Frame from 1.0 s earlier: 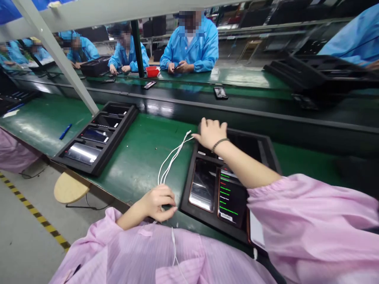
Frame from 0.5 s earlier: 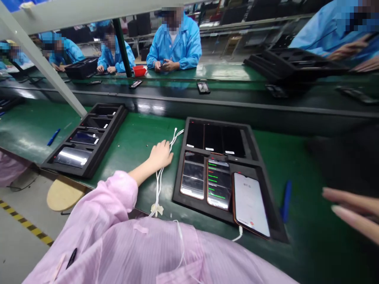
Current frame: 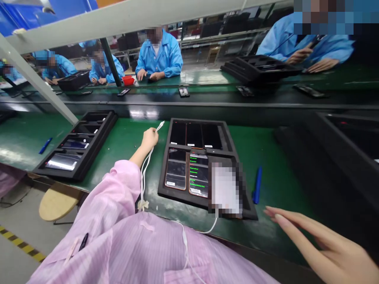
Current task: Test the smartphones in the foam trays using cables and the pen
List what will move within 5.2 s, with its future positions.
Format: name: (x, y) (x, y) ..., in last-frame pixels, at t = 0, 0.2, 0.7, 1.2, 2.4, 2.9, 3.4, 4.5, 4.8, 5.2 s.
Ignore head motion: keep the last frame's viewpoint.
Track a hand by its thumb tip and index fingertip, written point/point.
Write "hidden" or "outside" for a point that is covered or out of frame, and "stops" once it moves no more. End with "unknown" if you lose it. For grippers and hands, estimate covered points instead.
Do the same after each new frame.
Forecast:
bundle of white charging cables: (150, 146) (169, 145) (230, 161) (228, 155) (227, 166) (221, 159) (217, 158) (221, 164) (219, 165) (222, 170)
left hand: (156, 134)/(158, 133) (179, 137)/(179, 134) (234, 167)/(224, 165) (232, 164)/(221, 161) (230, 172)/(226, 169) (224, 166)/(217, 162) (222, 165)/(215, 161) (229, 161)/(218, 170) (227, 157)/(215, 168) (233, 170)/(219, 173)
right hand: (265, 215)/(257, 210) (235, 188)/(226, 180) (231, 162)/(230, 163) (234, 160)/(230, 162) (232, 158)/(223, 170) (239, 156)/(223, 159) (225, 163)/(218, 160) (226, 160)/(220, 162) (221, 160)/(219, 161) (227, 151)/(218, 166)

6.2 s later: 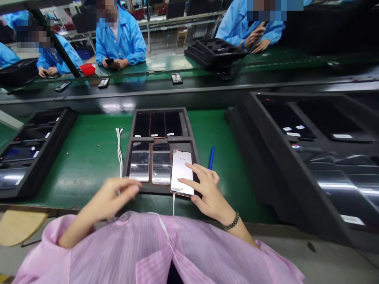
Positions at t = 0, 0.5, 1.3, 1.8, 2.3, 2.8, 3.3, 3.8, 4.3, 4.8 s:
blue pen: (211, 159) (211, 159) (211, 159) (211, 159) (216, 165) (229, 190) (232, 197) (235, 197) (208, 203) (203, 163)
white earphone cable: (174, 204) (173, 208) (177, 213) (175, 222) (150, 201) (168, 217) (170, 213) (170, 214) (153, 196) (73, 161)
left hand: (136, 179)/(139, 179) (179, 198)/(173, 204) (178, 197)/(174, 207) (192, 211)/(178, 226) (140, 194)/(141, 204) (181, 206)/(178, 206) (180, 201)/(179, 204) (181, 200)/(179, 204) (149, 182)/(154, 189) (9, 107)/(32, 106)
right hand: (190, 195)/(177, 180) (190, 187)/(178, 173) (192, 196)/(194, 189) (192, 187)/(199, 168) (217, 165)/(211, 167) (198, 178)/(203, 183) (198, 185)/(209, 197) (201, 186)/(211, 197) (192, 185)/(192, 184) (180, 147)/(180, 146)

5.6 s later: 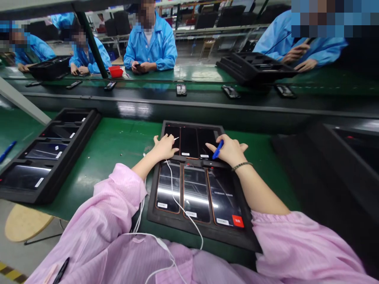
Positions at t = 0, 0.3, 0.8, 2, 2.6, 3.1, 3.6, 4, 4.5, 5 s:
blue pen: (218, 150) (220, 158) (213, 161) (230, 150) (221, 139) (245, 131) (245, 157) (242, 161) (228, 154) (227, 153)
white earphone cable: (172, 183) (174, 177) (172, 180) (174, 179) (192, 192) (236, 239) (184, 225) stops
smartphone with orange edge: (206, 142) (206, 142) (206, 142) (206, 142) (208, 145) (215, 136) (215, 156) (212, 156) (210, 154) (208, 154)
left hand: (175, 149)/(174, 143) (172, 137)/(168, 142) (172, 141)/(169, 147) (177, 141)/(172, 148) (223, 160)/(205, 174) (277, 202)/(240, 203) (212, 177)/(202, 180) (210, 175)/(200, 179) (207, 174)/(198, 178) (207, 173)/(198, 178)
right hand: (204, 143)/(216, 145) (207, 147)/(213, 148) (200, 148)/(204, 149) (211, 139)/(209, 142) (211, 130)/(217, 134) (229, 123)/(239, 120) (229, 144)/(234, 148) (223, 147)/(225, 152) (219, 140)/(221, 145) (217, 140)/(219, 144)

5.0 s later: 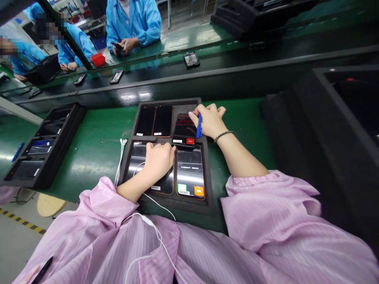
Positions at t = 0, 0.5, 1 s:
blue pen: (200, 125) (197, 123) (203, 136)
right hand: (188, 113)/(194, 118) (192, 113)/(194, 115) (199, 120)/(198, 126)

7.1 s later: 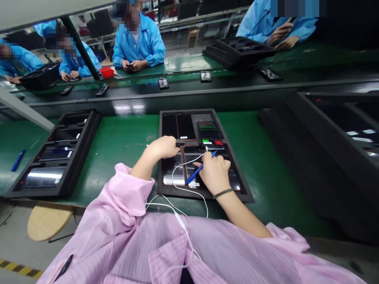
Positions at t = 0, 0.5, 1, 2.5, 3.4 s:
blue pen: (200, 169) (212, 172) (220, 187) (219, 186) (213, 174)
left hand: (177, 151)/(172, 157) (182, 158)/(177, 150) (177, 159)/(175, 155) (173, 179)/(180, 170) (172, 174)/(176, 162)
right hand: (197, 162)/(202, 161) (204, 160)/(210, 165) (208, 173)/(207, 174) (203, 177)/(201, 175) (202, 172)/(201, 165)

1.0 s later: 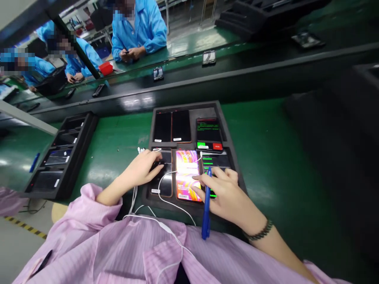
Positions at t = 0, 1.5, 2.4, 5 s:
blue pen: (207, 204) (204, 202) (202, 186) (232, 147)
left hand: (162, 166)/(162, 161) (156, 189)/(166, 178) (156, 183)/(164, 168) unknown
right hand: (194, 185)/(195, 185) (187, 190)/(188, 185) (189, 182)/(191, 173) (214, 138)/(217, 143)

